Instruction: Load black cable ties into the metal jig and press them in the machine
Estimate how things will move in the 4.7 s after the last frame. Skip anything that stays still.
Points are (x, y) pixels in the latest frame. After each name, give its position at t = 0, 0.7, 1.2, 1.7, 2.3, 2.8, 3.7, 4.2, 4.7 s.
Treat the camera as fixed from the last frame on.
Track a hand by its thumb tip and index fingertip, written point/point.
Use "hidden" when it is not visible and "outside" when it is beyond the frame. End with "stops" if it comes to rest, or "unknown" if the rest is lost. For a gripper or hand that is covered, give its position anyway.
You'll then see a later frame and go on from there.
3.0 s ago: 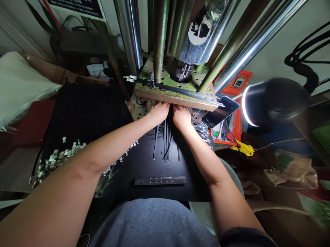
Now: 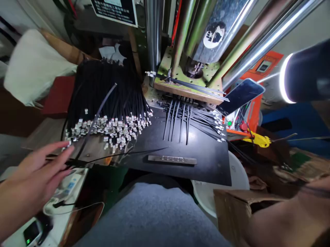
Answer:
slotted metal jig bar: (172, 160) (169, 159) (175, 158) (180, 159) (177, 158) (176, 158) (169, 152) (176, 151) (173, 157)
black cable ties, second bunch: (88, 152) (189, 183) (187, 181) (191, 182) (188, 179) (186, 177) (176, 167) (183, 167) (174, 172)

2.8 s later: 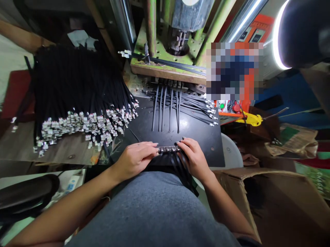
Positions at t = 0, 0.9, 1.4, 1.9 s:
slotted metal jig bar: (168, 149) (161, 143) (168, 141) (164, 148)
black cable ties, second bunch: (178, 166) (168, 158) (176, 156) (165, 163)
right hand: (182, 153)/(177, 144) (180, 147)/(176, 139) (182, 144)/(178, 137) (182, 151)/(177, 144)

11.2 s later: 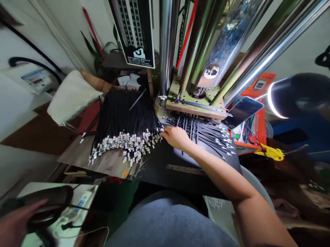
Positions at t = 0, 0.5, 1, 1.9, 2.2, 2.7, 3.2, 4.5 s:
slotted metal jig bar: (186, 169) (186, 169) (193, 168) (188, 169) (188, 169) (188, 169) (188, 168) (191, 169)
black cable ties, third bunch: hidden hidden (196, 182) (149, 128) (178, 136) (194, 181) (206, 192) (202, 190)
right hand: (160, 135)/(165, 136) (208, 153)/(207, 156) (204, 174)/(199, 176) (152, 132)/(156, 138) (186, 148)/(187, 149) unknown

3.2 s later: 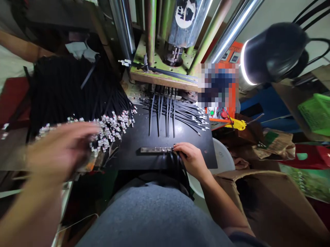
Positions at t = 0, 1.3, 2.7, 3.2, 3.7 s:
slotted metal jig bar: (162, 150) (166, 150) (176, 143) (176, 143) (184, 128)
black cable ties, third bunch: (179, 168) (176, 167) hidden hidden (172, 145)
right hand: (180, 150)/(174, 153) (178, 151)/(175, 145) (220, 110)/(219, 110) (187, 68)/(183, 71) (195, 137)/(195, 123)

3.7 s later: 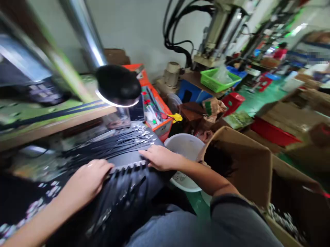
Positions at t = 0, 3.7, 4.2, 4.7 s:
slotted metal jig bar: (128, 166) (126, 169) (131, 190) (131, 198)
black cable ties, third bunch: (121, 199) (89, 179) stops
right hand: (142, 166)/(133, 154) (136, 187)/(132, 169) (127, 198)/(117, 203) (26, 244)/(48, 218)

